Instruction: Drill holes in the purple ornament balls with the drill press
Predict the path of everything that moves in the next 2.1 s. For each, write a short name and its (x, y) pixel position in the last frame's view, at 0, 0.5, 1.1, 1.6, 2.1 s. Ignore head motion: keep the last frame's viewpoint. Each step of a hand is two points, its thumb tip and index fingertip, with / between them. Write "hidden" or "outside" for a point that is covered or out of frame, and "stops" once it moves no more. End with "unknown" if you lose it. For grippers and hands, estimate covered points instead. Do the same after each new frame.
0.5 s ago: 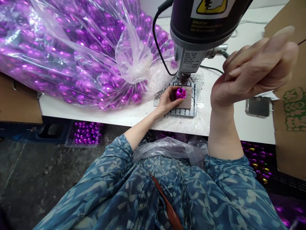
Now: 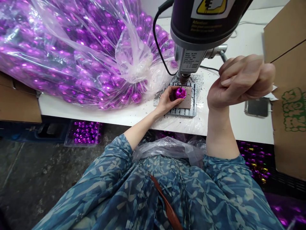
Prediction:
purple ornament ball: (181, 93) (181, 93) (162, 136) hidden hidden
drill press feed lever: hidden (229, 46) (231, 42) (232, 40) (233, 38)
left hand: (185, 99)/(180, 89) (184, 99)/(179, 89) (161, 138)/(164, 135) (178, 64)/(176, 63) (157, 69)/(156, 68)

